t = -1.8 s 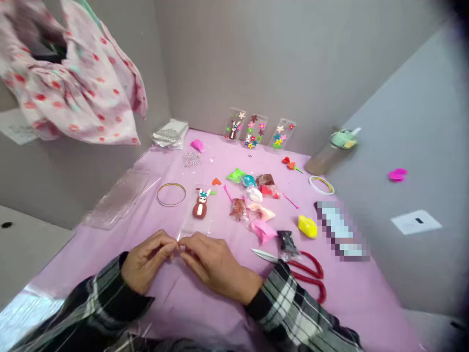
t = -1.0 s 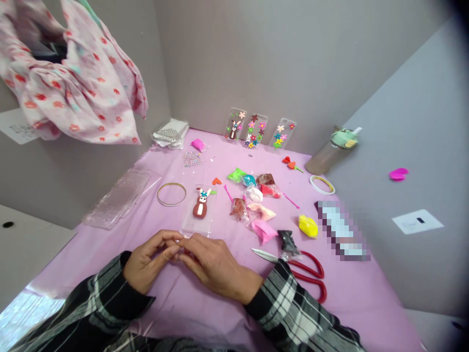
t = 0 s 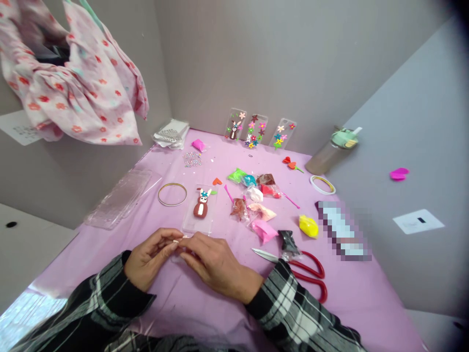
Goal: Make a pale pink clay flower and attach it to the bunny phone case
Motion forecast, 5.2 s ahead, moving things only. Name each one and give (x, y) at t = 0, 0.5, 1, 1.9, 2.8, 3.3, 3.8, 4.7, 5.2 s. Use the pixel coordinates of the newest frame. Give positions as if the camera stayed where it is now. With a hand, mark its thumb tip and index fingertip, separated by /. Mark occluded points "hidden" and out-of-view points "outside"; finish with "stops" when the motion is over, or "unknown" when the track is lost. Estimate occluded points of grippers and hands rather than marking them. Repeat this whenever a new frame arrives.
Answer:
left hand: (177, 241)/(179, 237) (178, 247)/(177, 247) (177, 244)/(181, 240) (178, 246)/(180, 235) (180, 251)/(183, 243) (181, 250)/(185, 251) stops

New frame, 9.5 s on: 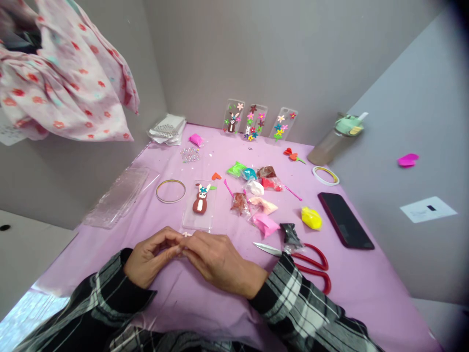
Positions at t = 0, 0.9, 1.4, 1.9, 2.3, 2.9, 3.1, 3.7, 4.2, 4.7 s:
left hand: (181, 246)/(184, 246) (181, 246)/(184, 245) (181, 243)/(182, 248) (182, 246)/(183, 248) (182, 244)/(183, 247) (182, 244)/(184, 248) (182, 245)/(183, 248) (184, 244)/(183, 245) (180, 241)/(183, 234) (179, 242)/(177, 244)
right hand: (183, 253)/(178, 246) (183, 253)/(177, 242) (184, 253)/(180, 247) (184, 254)/(179, 245) (185, 252)/(180, 244) (185, 253)/(181, 245) (185, 253)/(181, 244) (187, 252)/(181, 243) (188, 252)/(183, 250) (188, 251)/(187, 252)

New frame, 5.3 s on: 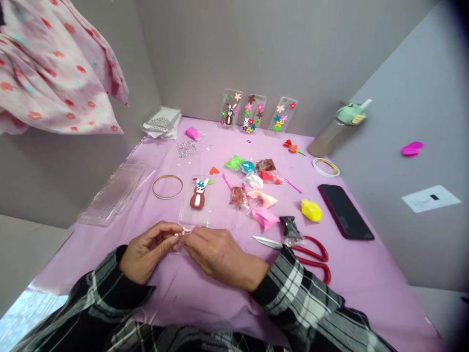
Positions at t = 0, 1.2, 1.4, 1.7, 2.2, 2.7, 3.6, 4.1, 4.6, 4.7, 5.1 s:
left hand: (177, 236)/(182, 231) (180, 239)/(181, 236) (179, 239)/(182, 236) (179, 239)/(182, 234) (179, 239)/(182, 236) (179, 238)/(182, 236) (180, 239)/(183, 236) (179, 240)/(181, 239) (177, 237)/(178, 244) (175, 237)/(181, 240) (178, 238)/(180, 235)

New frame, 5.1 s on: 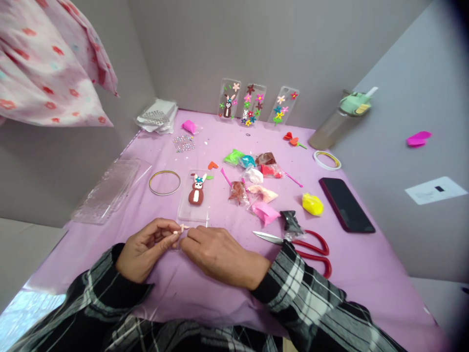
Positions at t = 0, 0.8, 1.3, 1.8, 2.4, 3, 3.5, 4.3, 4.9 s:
left hand: (176, 235)/(178, 231) (176, 235)/(179, 232) (174, 233)/(173, 243) (176, 236)/(175, 236) (175, 236)/(177, 234) stops

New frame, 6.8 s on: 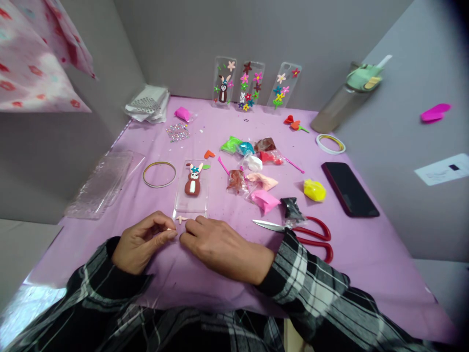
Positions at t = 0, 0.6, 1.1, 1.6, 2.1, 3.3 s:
small pale pink clay piece: (173, 231) (176, 227) (174, 226) (172, 225) (171, 221) (174, 221)
left hand: (174, 229)/(173, 232) (174, 229)/(178, 227) (169, 224)/(171, 236) (174, 228)/(174, 225) (170, 222)/(173, 220) (171, 225)/(175, 219)
right hand: (190, 242)/(188, 245) (189, 242)/(187, 244) (189, 242)/(187, 245) (189, 243)/(188, 246) (190, 241)/(189, 245) (198, 229)/(197, 235)

